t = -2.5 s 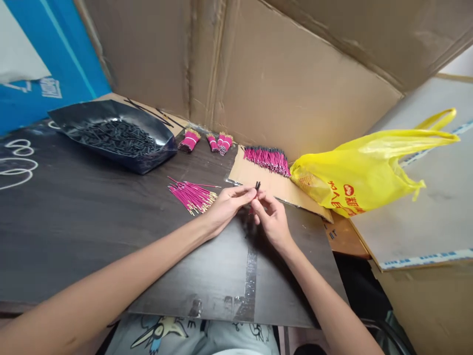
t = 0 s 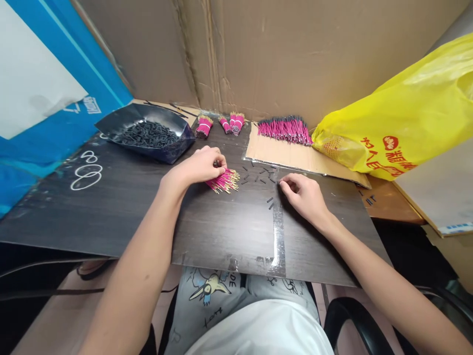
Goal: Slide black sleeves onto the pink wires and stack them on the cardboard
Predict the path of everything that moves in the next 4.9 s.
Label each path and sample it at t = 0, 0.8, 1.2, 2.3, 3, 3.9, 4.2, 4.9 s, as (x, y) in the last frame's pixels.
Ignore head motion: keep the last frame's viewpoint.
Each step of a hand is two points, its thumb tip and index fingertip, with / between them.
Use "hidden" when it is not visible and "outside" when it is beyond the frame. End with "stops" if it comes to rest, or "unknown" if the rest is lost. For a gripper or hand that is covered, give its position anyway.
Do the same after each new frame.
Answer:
small bunch of pink wires: hidden (228, 169) (240, 170) (257, 180) (264, 182) (263, 176) (265, 175) (269, 181)
left hand: (222, 170)/(223, 174) (224, 170)/(226, 173) (242, 173)/(237, 176) (262, 184)/(253, 187) (269, 186)/(260, 191) (270, 179)/(261, 183) (271, 176)/(263, 182) (275, 187)/(263, 190)
right hand: (284, 184)/(281, 186) (268, 178)/(267, 181) (266, 182)/(262, 182) (267, 175)/(265, 178) (270, 172)/(270, 175) stops

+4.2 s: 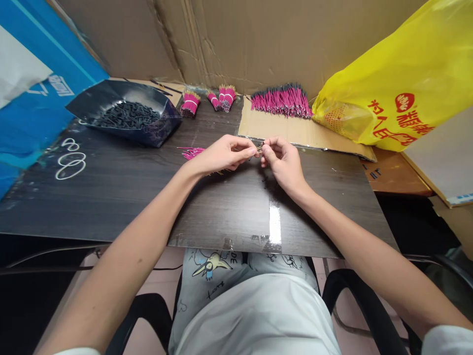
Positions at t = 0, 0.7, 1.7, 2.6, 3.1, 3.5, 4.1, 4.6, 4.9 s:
small bunch of black sleeves: (261, 149) (262, 155) (258, 152) (259, 153) (259, 154) (260, 154) (259, 156) (259, 159) (260, 151)
left hand: (262, 153)/(254, 160) (266, 164)/(254, 168) (255, 157)/(246, 163) (254, 158)/(248, 164) (256, 158)/(248, 164) (255, 159)/(249, 165) (256, 162)/(251, 168) (257, 162)/(250, 169) (258, 154)/(252, 162)
right hand: (261, 145)/(263, 148) (263, 145)/(263, 148) (262, 157)/(260, 156) (261, 158)/(260, 157) (262, 157)/(262, 156) (262, 157)/(261, 157) (261, 160)/(260, 157) (258, 161)/(261, 157) (259, 153)/(263, 152)

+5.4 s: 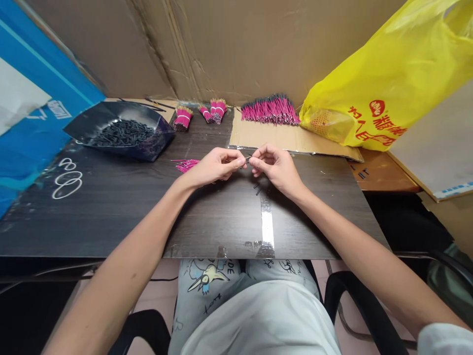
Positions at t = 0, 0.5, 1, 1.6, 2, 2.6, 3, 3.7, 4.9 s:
left hand: (253, 163)/(243, 171) (251, 163)/(243, 171) (253, 163)/(246, 171) (245, 159)/(240, 166) (249, 168)/(244, 175) (249, 168)/(243, 175) (252, 174)/(244, 179) (251, 167)/(249, 173) (254, 168)/(243, 174)
right hand: (246, 161)/(254, 162) (244, 162)/(252, 166) (246, 160)/(254, 170) (261, 179)/(259, 181) (256, 165)/(252, 166) (254, 164)/(252, 164) (249, 172)/(251, 169) (254, 165)/(253, 169) (250, 161)/(247, 162)

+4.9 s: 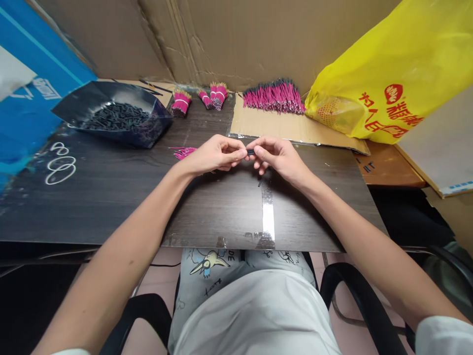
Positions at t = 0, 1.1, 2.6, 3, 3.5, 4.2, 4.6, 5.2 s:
small bunch of pink wires: (248, 154) (264, 111) hidden hidden hidden hidden hidden hidden
left hand: (255, 156)/(243, 163) (209, 110)/(222, 108) (189, 145)/(201, 145) (210, 154)/(212, 157) (214, 152)/(210, 156) (212, 141)/(212, 144) (213, 140)/(212, 142) (213, 144)/(214, 146)
right hand: (251, 148)/(248, 150) (254, 103)/(259, 112) (259, 142)/(259, 144) (274, 162)/(273, 164) (277, 159)/(274, 160) (281, 157)/(277, 158) (278, 169)/(279, 170) (274, 158)/(277, 160)

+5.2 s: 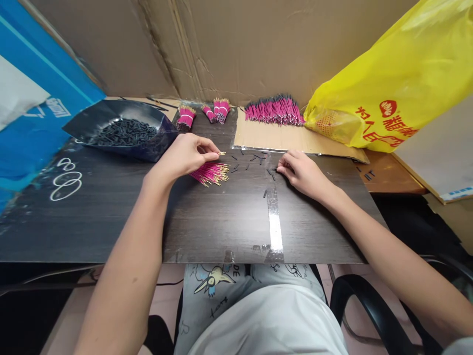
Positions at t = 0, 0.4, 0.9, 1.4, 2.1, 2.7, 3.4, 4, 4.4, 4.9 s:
small bunch of pink wires: (219, 154) (218, 153) (228, 151) (248, 167) (256, 182) (257, 182) (261, 180) (260, 182) (261, 180) (265, 178)
left hand: (221, 156)/(221, 158) (218, 156)/(219, 157) (230, 156)/(227, 158) (251, 171)/(247, 174) (257, 187)/(253, 187) (258, 186)/(252, 188) (263, 184)/(257, 187) (264, 186)/(257, 188) (266, 184)/(259, 187) (272, 182)/(262, 185)
right hand: (279, 168)/(282, 171) (279, 167)/(278, 167) (277, 175)/(280, 178) (273, 179)/(276, 181) (269, 190)/(270, 187) (265, 184)/(267, 185) (269, 184)/(273, 182) (266, 184)/(268, 183) (264, 184)/(268, 180) (270, 176)/(275, 175)

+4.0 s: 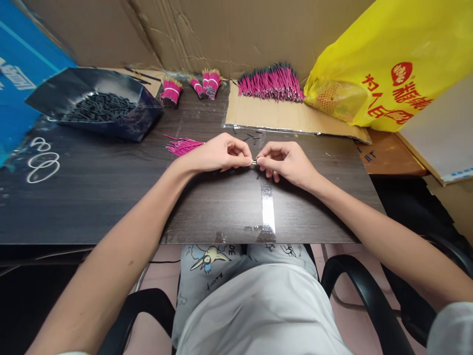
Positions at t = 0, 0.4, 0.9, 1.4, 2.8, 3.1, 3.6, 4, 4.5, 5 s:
small bunch of pink wires: (251, 163) (252, 161) (256, 159) (253, 153) (253, 152) (253, 151) (253, 156) (253, 157) (254, 154) (255, 154)
small bunch of black sleeves: (256, 162) (256, 160) (260, 156) (260, 151) (259, 150) (259, 151) (258, 154) (258, 156) (259, 152) (260, 152)
left hand: (255, 167)/(248, 169) (257, 165)/(249, 168) (263, 162)/(253, 166) (256, 155)/(249, 158) (256, 155)/(250, 159) (256, 156)/(250, 159) (261, 160)/(251, 161) (263, 162)/(251, 163) (265, 159)/(250, 161) (262, 158)/(252, 159)
right hand: (257, 165)/(259, 164) (253, 164)/(260, 161) (259, 155)/(267, 155) (259, 156)/(266, 154) (261, 154)/(267, 151) (259, 157)/(265, 153) (260, 156)/(264, 151) (259, 160)/(261, 152) (264, 150)/(258, 152) (266, 146)/(259, 151)

